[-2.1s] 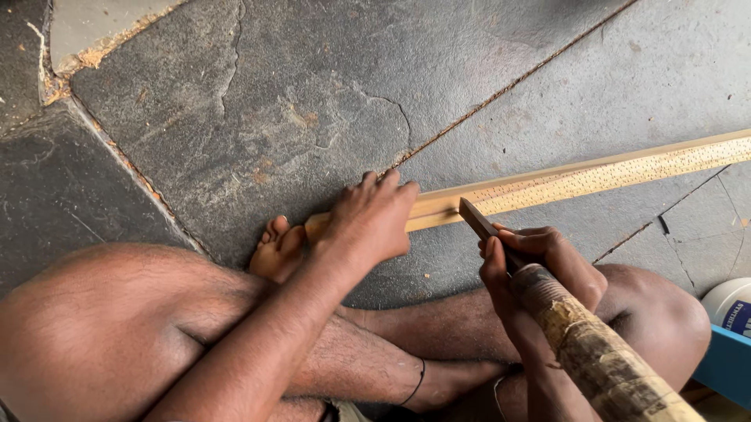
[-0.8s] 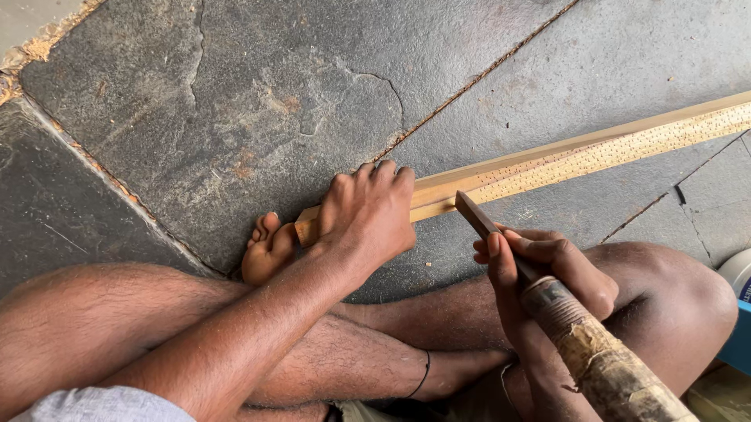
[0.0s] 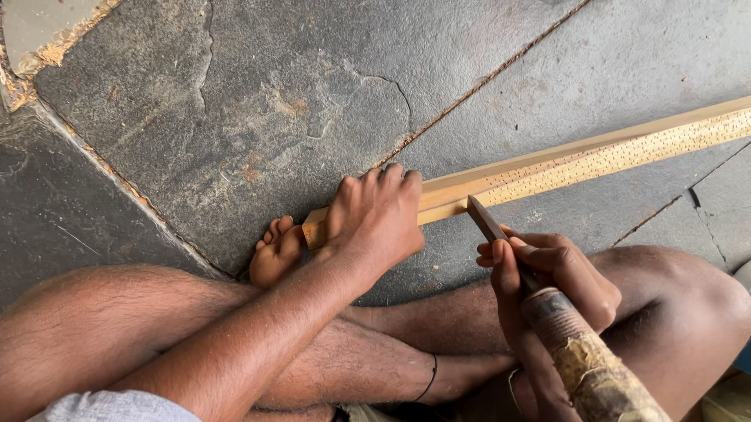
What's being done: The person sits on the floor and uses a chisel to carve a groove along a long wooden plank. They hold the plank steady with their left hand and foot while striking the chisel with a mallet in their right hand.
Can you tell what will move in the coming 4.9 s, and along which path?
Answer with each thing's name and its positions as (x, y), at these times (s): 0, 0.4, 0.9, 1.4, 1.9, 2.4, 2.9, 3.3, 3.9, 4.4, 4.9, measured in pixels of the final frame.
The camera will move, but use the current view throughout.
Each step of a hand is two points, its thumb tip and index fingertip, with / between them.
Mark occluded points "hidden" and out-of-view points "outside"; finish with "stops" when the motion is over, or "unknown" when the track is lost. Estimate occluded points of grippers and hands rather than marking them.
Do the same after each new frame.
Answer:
chisel with wooden handle: (552, 315) (548, 315) (549, 311) (586, 352) (549, 304) (547, 308) (601, 370) (592, 355) (565, 326) (610, 362) (544, 308)
right hand: (500, 228)/(509, 244) (503, 228)/(512, 239) (512, 232)/(521, 237) (536, 240)/(543, 240) (517, 240)/(534, 242) (514, 233)/(525, 239) (515, 241)/(525, 247) (517, 243)/(524, 241) (517, 235)/(524, 240) (558, 229)/(558, 217) (510, 234)/(517, 239)

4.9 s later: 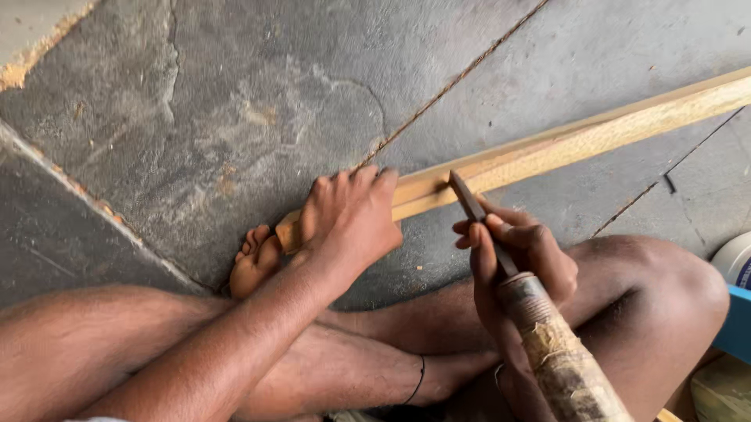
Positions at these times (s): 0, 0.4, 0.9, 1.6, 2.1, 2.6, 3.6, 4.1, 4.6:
chisel with wooden handle: (524, 299) (522, 293) (561, 301) (546, 301) (590, 362) (547, 291) (590, 300) (616, 303) (547, 294)
left hand: (379, 219)/(383, 181) (377, 221)/(380, 179) (378, 216)/(380, 180) (380, 211)/(381, 184) (382, 212)/(382, 182) (382, 214)/(385, 175) (379, 213)/(381, 183) (402, 238)/(400, 176) (388, 231)/(383, 198)
right hand: (488, 227)/(496, 231) (480, 215)/(490, 216) (522, 204)/(531, 199) (511, 226)/(523, 226) (538, 264)/(549, 252) (508, 197)/(513, 199) (545, 213)/(563, 213) (565, 220)/(582, 210) (482, 237)/(495, 243)

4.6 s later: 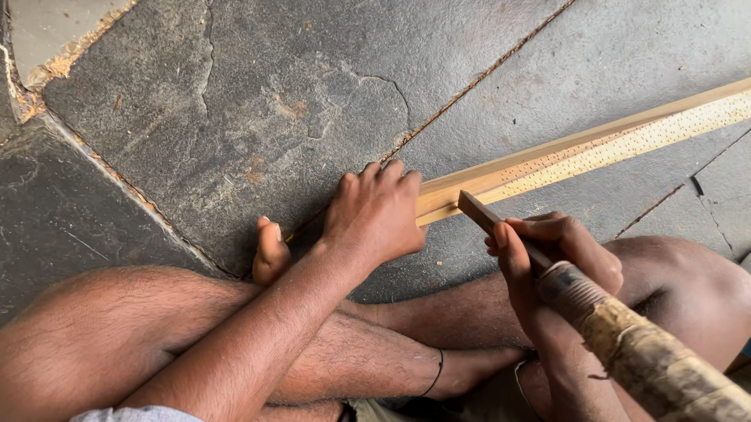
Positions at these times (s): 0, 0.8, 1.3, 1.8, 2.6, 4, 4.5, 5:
chisel with wooden handle: (570, 291) (602, 357) (538, 303) (546, 295) (549, 288) (567, 307) (566, 306) (616, 347)
right hand: (505, 234)/(518, 240) (509, 214)/(524, 219) (490, 224)/(504, 234) (501, 221)/(513, 230) (504, 210)/(515, 223) (504, 225)/(520, 238) (516, 227)/(526, 238) (519, 222)/(526, 230)

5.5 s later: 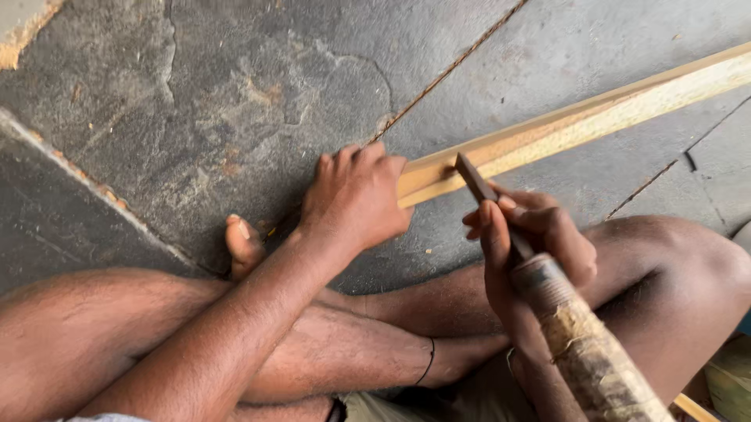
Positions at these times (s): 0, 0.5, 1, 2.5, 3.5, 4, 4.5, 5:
chisel with wooden handle: (542, 282) (548, 274) (575, 306) (620, 357) (578, 302) (627, 362) (568, 295) (583, 297)
long wooden plank: (526, 142) (524, 145) (526, 138) (534, 141) (542, 146) stops
right hand: (498, 198)/(504, 199) (503, 201)/(516, 207) (531, 203)/(545, 204) (564, 221)/(570, 225) (534, 226)/(547, 228) (555, 232)/(558, 220) (519, 206)/(534, 210) (534, 205)/(542, 206)

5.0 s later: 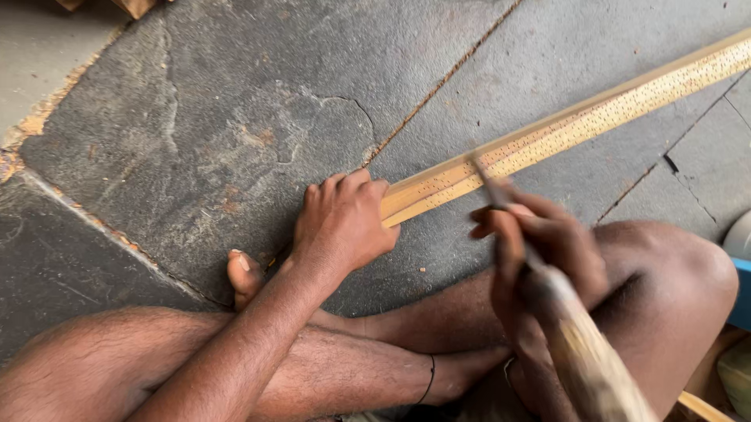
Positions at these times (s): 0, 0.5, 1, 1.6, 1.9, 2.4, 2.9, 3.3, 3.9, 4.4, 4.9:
chisel with wooden handle: (549, 293) (540, 284) (527, 284) (594, 342) (566, 309) (548, 294) (548, 291) (550, 286) (539, 271) (548, 267) (596, 320)
right hand: (495, 214)/(505, 213) (505, 211)/(523, 212) (481, 205)/(495, 211) (525, 229)/(530, 226) (501, 213)/(516, 212) (523, 223)/(526, 225) (501, 219)/(512, 225) (503, 205)/(515, 210) (504, 221)/(517, 210) (496, 196)/(510, 199) (541, 219)/(556, 212)

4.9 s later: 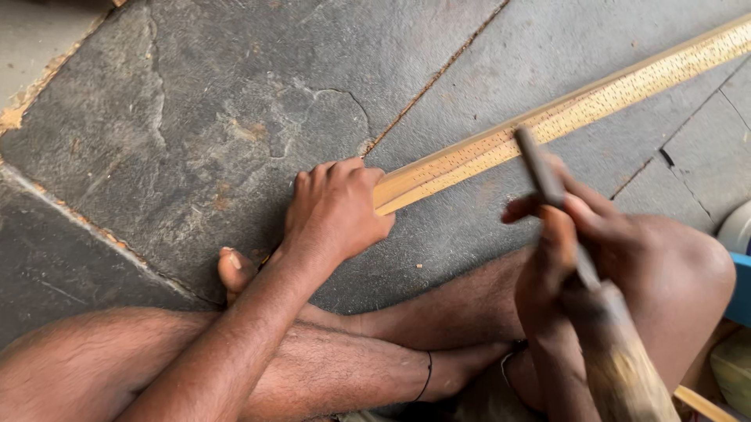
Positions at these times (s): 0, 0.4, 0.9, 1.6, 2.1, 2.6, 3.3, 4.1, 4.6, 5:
chisel with wooden handle: (598, 312) (606, 324) (556, 269) (628, 293) (602, 283) (529, 289) (523, 286) (524, 287) (515, 272) (526, 274)
long wooden plank: (502, 143) (498, 142) (506, 141) (509, 140) (513, 153) (514, 144) (515, 143) (517, 139) (513, 140) (511, 141)
left hand: (384, 212)/(376, 179) (383, 210)/(375, 179) (386, 215)/(375, 177) (396, 208)/(385, 181) (378, 235)/(377, 197) (392, 219)/(403, 176) (394, 217)/(406, 175) (398, 211)/(410, 167) stops
right hand: (544, 210)/(559, 202) (537, 213)/(546, 206) (518, 197)/(528, 198) (562, 199)/(586, 188) (531, 216)/(537, 229) (455, 206)/(477, 224) (480, 214)/(489, 229) (474, 216)/(491, 218) (463, 198)/(478, 206) (475, 207)/(485, 210)

